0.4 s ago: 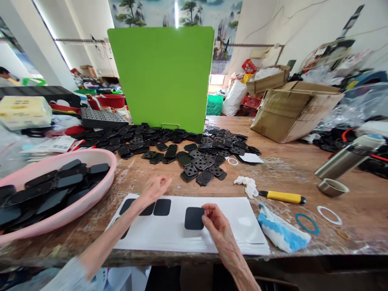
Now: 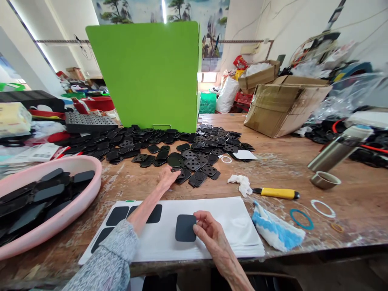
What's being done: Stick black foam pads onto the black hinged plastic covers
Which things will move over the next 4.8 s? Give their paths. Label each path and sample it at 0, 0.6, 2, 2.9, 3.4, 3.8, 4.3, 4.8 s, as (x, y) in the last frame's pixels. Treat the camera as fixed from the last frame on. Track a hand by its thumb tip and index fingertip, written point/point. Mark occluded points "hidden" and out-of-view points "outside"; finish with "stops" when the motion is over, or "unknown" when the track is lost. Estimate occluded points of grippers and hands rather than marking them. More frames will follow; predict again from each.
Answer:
black foam pad: (186, 228) (201, 182) (204, 279) (191, 279) (176, 280) (176, 278) (175, 278) (175, 275)
black hinged plastic cover: (175, 161) (167, 213) (168, 238) (173, 240) (179, 241) stops
left hand: (179, 171)/(176, 171) (157, 206)/(158, 205) (160, 228)/(171, 225) (158, 227)/(180, 234) (162, 230)/(182, 236) (163, 230)/(183, 236) (161, 231)/(182, 238) (162, 230)/(183, 234)
right hand: (195, 225)/(194, 222) (197, 206)/(205, 189) (212, 276)/(215, 271) (204, 268)/(202, 277) (191, 271)/(193, 286) (190, 271)/(192, 284) (189, 270)/(189, 281) (188, 270)/(190, 279)

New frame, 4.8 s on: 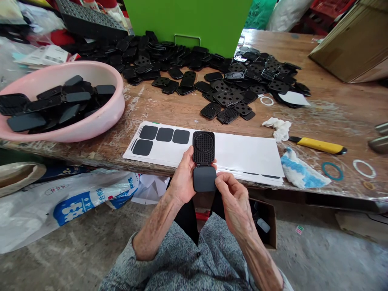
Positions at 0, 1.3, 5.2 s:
black hinged plastic cover: (204, 161) (181, 137) hidden
left hand: (192, 148)/(213, 155) (174, 126)/(186, 126) unknown
right hand: (217, 178)/(216, 183) (190, 171)/(185, 161) (224, 120)/(226, 116)

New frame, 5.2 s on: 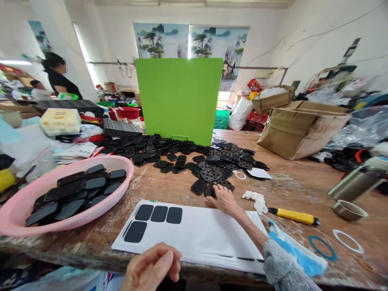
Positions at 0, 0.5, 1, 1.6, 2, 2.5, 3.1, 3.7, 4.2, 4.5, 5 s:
black hinged plastic cover: (212, 190) (210, 213) (195, 248) (197, 257) (195, 263) outside (243, 258) (267, 258) (263, 258) (263, 258) (229, 238)
blue and white cloth: (298, 253) (298, 253) (298, 253) (298, 253) (298, 253) (298, 253) (286, 244) (309, 251) (304, 249) (307, 251) (295, 246)
right hand: (210, 196)/(211, 192) (217, 206)/(214, 211) (209, 273)/(197, 249) (222, 257)/(219, 273) (229, 252)/(215, 258) (229, 267)/(221, 267) (284, 226)/(285, 230) (274, 241)/(266, 241) (270, 241)/(262, 242) (268, 245)/(261, 245) (294, 218)/(284, 212)

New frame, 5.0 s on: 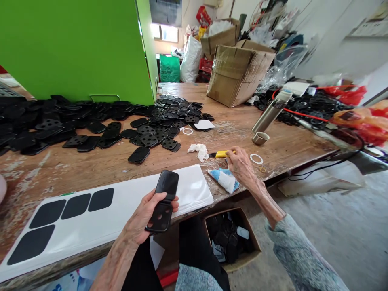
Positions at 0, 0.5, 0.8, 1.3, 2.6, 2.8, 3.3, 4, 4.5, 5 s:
black hinged plastic cover: (163, 200) (152, 204) (148, 209) (147, 221) (141, 221) (142, 212) (159, 175) (140, 182) stops
black foam pad: (32, 244) (32, 244) (32, 244) (32, 244) (32, 244) (32, 244) (32, 244) (32, 244) (32, 244) (40, 248)
crumpled white tissue: (198, 150) (193, 151) (149, 198) (152, 180) (196, 143) stops
white pad backing sheet: (121, 210) (121, 210) (121, 210) (121, 210) (121, 210) (121, 210) (121, 210) (139, 220) (127, 228) (112, 235)
left hand: (171, 193)/(174, 194) (143, 190)/(164, 200) (136, 192)/(155, 201) (135, 200)/(157, 215) (124, 202)/(148, 215) (117, 224)/(132, 222) (103, 246)/(100, 228) outside outside outside
right hand: (226, 158)/(219, 156) (195, 154)/(190, 155) (160, 197)/(146, 197) (156, 183)/(147, 181) (151, 190)/(152, 186) (153, 187)/(159, 184) (169, 169)/(176, 168) (100, 241)/(92, 227) (100, 239)/(88, 246) outside

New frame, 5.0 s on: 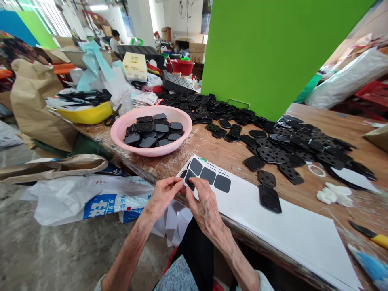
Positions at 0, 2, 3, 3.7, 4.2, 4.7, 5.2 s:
black hinged plastic cover: (269, 191) (271, 188) (271, 209) (249, 212) (248, 215) (238, 198) (243, 205)
black foam pad: (190, 179) (219, 264) (301, 202) hidden hidden (287, 230) (273, 249)
white pad backing sheet: (258, 220) (257, 207) stops
left hand: (186, 183)/(186, 184) (284, 208)/(270, 186) (258, 195)/(253, 194) (249, 192)/(245, 194) (243, 190)/(256, 204) (226, 176)/(252, 192) (233, 184)/(255, 198)
right hand: (191, 187)/(187, 181) (266, 285)/(262, 275) (309, 219)/(315, 208) unknown

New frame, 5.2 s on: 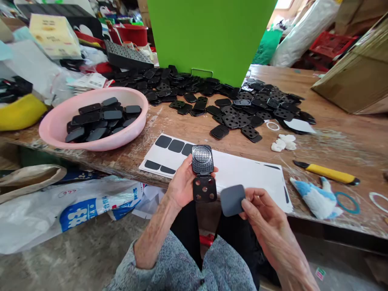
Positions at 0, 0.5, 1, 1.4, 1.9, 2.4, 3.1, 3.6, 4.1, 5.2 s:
black hinged plastic cover: (204, 173) (210, 175) (211, 177) (210, 177) (209, 177) (208, 176) (204, 171) hidden hidden (218, 168)
black foam pad: (233, 200) (216, 196) (213, 195) (212, 195) (210, 194) (209, 193) (208, 187) hidden hidden (219, 175)
black hinged cover with foam pad: hidden hidden hidden hidden hidden hidden hidden (81, 118) (111, 122) (165, 216)
left hand: (193, 156)/(211, 163) (200, 158)/(218, 167) (200, 159)/(217, 167) (200, 160)/(217, 166) (200, 160)/(218, 164) (198, 159)/(216, 165) (188, 152)/(204, 157) (93, 122)/(93, 110) (100, 131)/(111, 134) (145, 198)/(156, 191)
right hand: (243, 201)/(243, 199) (230, 195)/(229, 202) (226, 194)/(223, 200) (225, 193)/(223, 201) (222, 194)/(221, 199) (222, 194)/(220, 200) (214, 184)/(210, 187) unknown

